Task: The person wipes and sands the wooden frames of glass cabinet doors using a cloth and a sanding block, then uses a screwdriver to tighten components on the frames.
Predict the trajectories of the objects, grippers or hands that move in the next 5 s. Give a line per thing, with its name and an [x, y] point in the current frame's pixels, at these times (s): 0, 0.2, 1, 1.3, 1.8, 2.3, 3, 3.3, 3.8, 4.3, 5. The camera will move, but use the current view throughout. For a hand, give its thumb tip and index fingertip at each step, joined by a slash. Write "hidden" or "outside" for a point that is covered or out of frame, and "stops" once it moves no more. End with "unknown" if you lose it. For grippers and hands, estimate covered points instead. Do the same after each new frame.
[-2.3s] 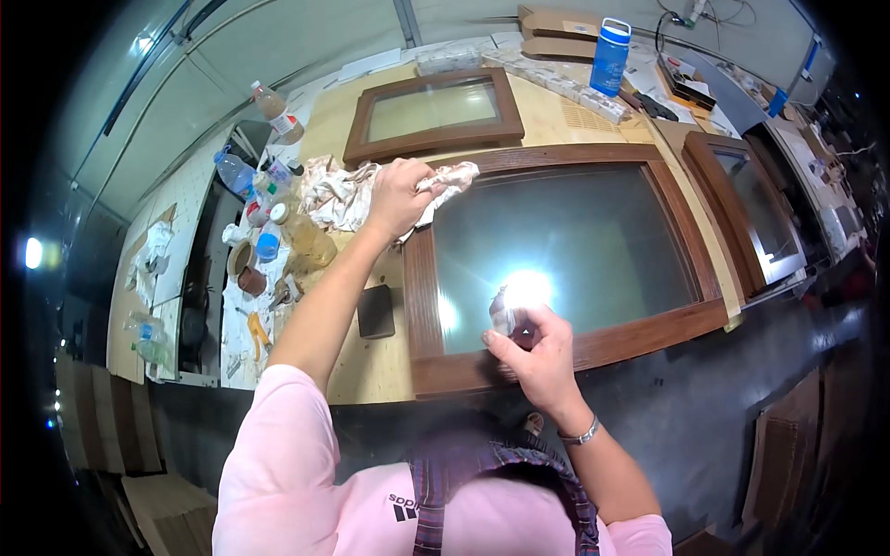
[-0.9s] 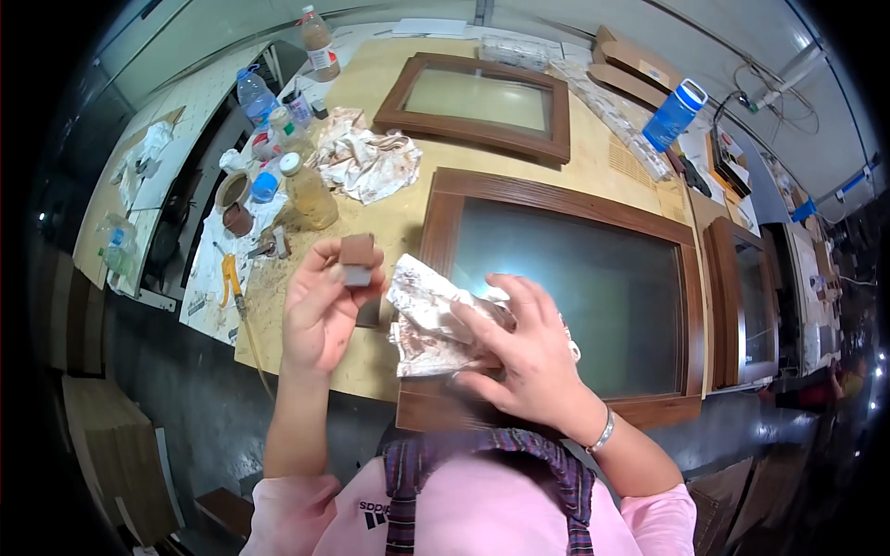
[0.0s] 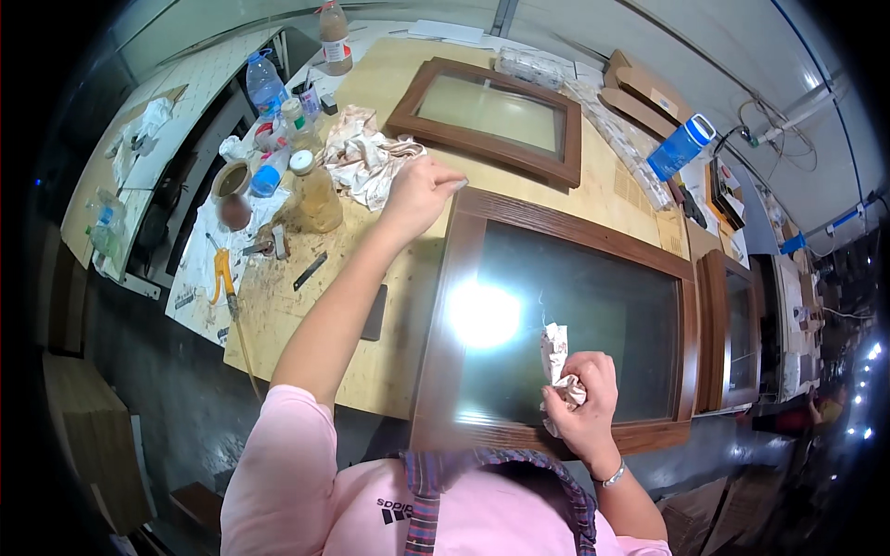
stained white wiping cloth: [559, 373] [560, 372] [559, 370] [558, 369] [552, 383] [426, 411] [425, 266] [427, 305] [446, 230] [452, 188] [461, 235]
small brown and grey sanding block: [458, 183] [451, 193] [394, 430] [396, 437] [290, 328] [300, 339] stops
left hand: [450, 187]/[456, 180] [448, 195]/[454, 189] [400, 443]/[413, 433] [401, 458]/[412, 444] [300, 322]/[294, 310] [412, 444]/[443, 431] [415, 254]/[426, 223] [427, 308]/[440, 283] [446, 232]/[465, 218] [474, 214]/[486, 214] [463, 269]/[483, 268]
right hand: [549, 390]/[568, 377] [551, 389]/[570, 377] [550, 385]/[566, 373] [551, 385]/[565, 374] [550, 379]/[561, 373] [479, 448]/[488, 402] [495, 445]/[489, 412] [564, 217]/[577, 189] [545, 206]/[557, 232] stops

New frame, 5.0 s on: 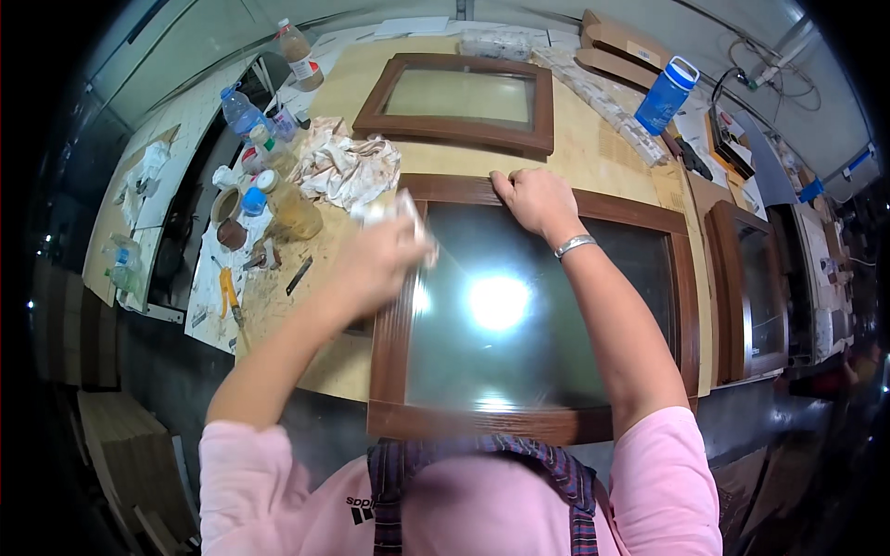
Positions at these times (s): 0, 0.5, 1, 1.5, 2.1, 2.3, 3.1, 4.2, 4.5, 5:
stained white wiping cloth: [399, 222] [386, 360] [287, 410] [391, 383] [333, 355] [314, 342] [292, 286] [290, 295] [297, 317] [405, 200]
white-capped bottle of yellowish liquid: [289, 208] [289, 208] [289, 208] [289, 208] [289, 208] [289, 208] [305, 218] [289, 211] [282, 214] [282, 214]
left hand: [407, 255]/[427, 251] [384, 394]/[411, 388] [289, 423]/[301, 407] [397, 426]/[418, 418] [305, 333]/[317, 313] [288, 321]/[298, 305] [279, 267]/[284, 254] [281, 283]/[285, 266] [293, 315]/[292, 293] [394, 248]/[423, 245]
right hand: [497, 175]/[516, 201] [498, 168]/[518, 188] [495, 164]/[515, 179] [707, 261]/[722, 252] [389, 313]/[387, 292] [324, 260]/[333, 217] [315, 223]/[293, 212] [288, 229]/[294, 193] [348, 183]/[359, 153] [491, 173]/[515, 193]

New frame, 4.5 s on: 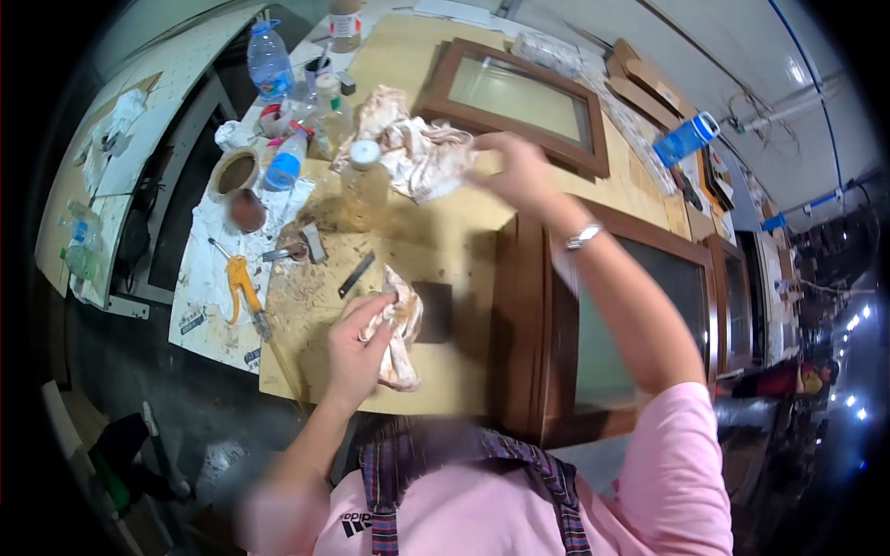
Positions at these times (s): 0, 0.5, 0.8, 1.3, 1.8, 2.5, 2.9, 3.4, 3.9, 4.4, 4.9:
stained white wiping cloth: [396, 327] [559, 216] [553, 246] [553, 176] [536, 322] [540, 395] [526, 392] [542, 397] [710, 359] [696, 376] [697, 287]
large wood-framed glass cabinet door: [637, 327] [637, 327] [637, 327] [637, 327] [637, 327] [637, 327] [637, 327] [626, 331] [635, 328] [676, 337] [681, 339]
left hand: [389, 325]/[391, 298] [537, 260]/[568, 262] [536, 288]/[566, 287] [534, 201]/[558, 203] [511, 368]/[557, 356] [527, 453]/[565, 439] [510, 445]/[542, 432] [515, 449]/[555, 442] [699, 394]/[709, 395] [677, 403]/[691, 406] [685, 317]/[695, 316]
right hand: [468, 175]/[478, 144] [601, 200]/[603, 217] [602, 202]/[603, 221] [593, 197]/[595, 214] [596, 195]/[596, 206] [595, 192]/[596, 197] [595, 192]/[594, 196] [709, 273]/[714, 270] [706, 381]/[689, 383] [705, 392]/[695, 375] [706, 395]/[694, 375]

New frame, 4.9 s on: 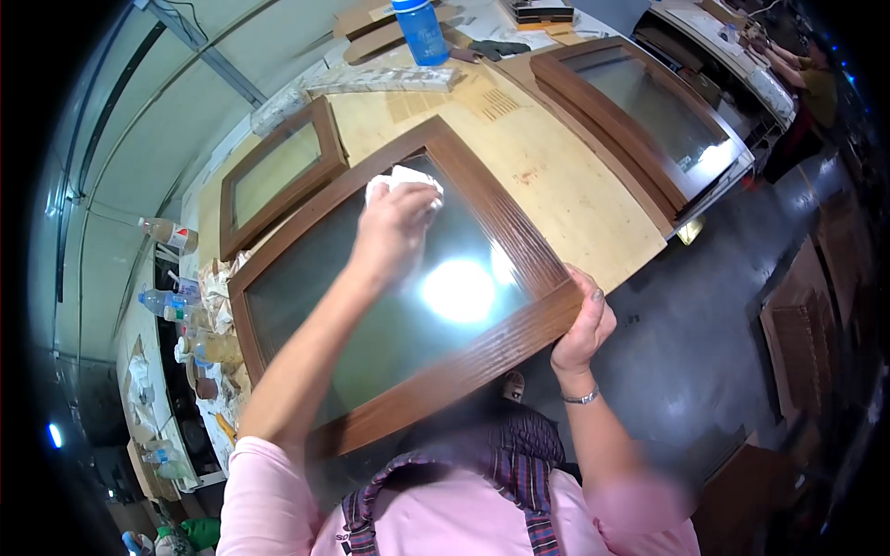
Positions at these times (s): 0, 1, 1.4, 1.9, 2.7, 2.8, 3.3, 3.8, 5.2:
stained white wiping cloth: [405, 192] [365, 213] [361, 182] [287, 251] [321, 231] [356, 231] [395, 262] [294, 331] [250, 392]
large wood-framed glass cabinet door: [396, 285] [378, 279] [386, 270] [380, 274] [314, 311] [319, 317] [319, 317] [319, 317] [304, 277]
left hand: [437, 231]/[451, 215] [378, 249]/[393, 231] [374, 212]/[384, 195] [298, 264]/[299, 249] [345, 266]/[344, 228] [384, 287]/[401, 257] [410, 311]/[429, 273] [306, 373]/[327, 358] [247, 355]/[245, 349]
right hand: [600, 289]/[566, 269] [607, 296]/[574, 271] [606, 295]/[574, 272] [602, 296]/[570, 272] [518, 211]/[535, 188] [480, 203]/[507, 188] [486, 197]/[519, 189] [496, 194]/[532, 186] [486, 147]/[492, 146]

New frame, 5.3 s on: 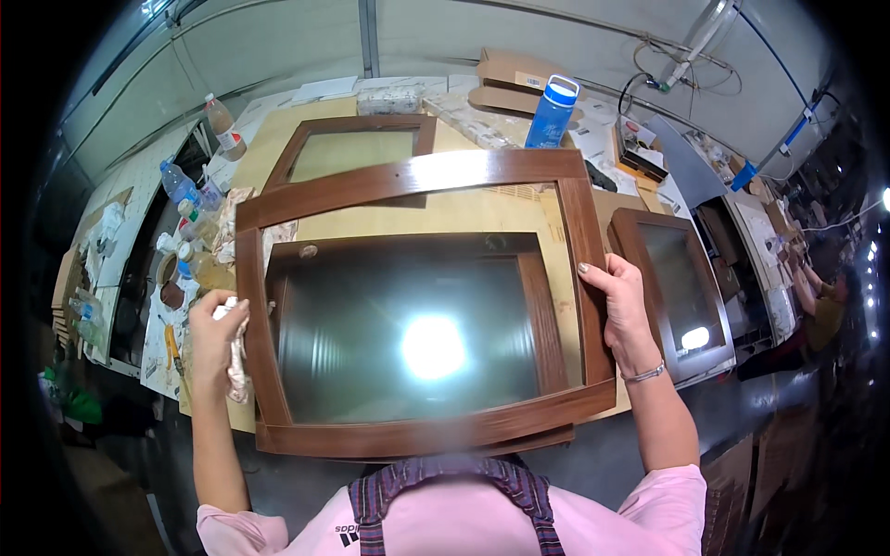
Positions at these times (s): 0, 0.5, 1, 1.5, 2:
stained white wiping cloth: [236, 347] [505, 230] [236, 325] [227, 327] [405, 309]
large wood-framed glass cabinet door: [428, 302] [430, 294] [436, 309] [440, 321] [438, 340]
left hand: [246, 303]/[242, 301] [534, 291]/[535, 261] [236, 274]/[237, 267] [235, 284]/[238, 280] [396, 347]/[413, 307]
right hand: [581, 266]/[583, 266] [570, 262]/[572, 262] [585, 271]/[585, 272] [567, 278]/[564, 278] [547, 314]/[556, 321]

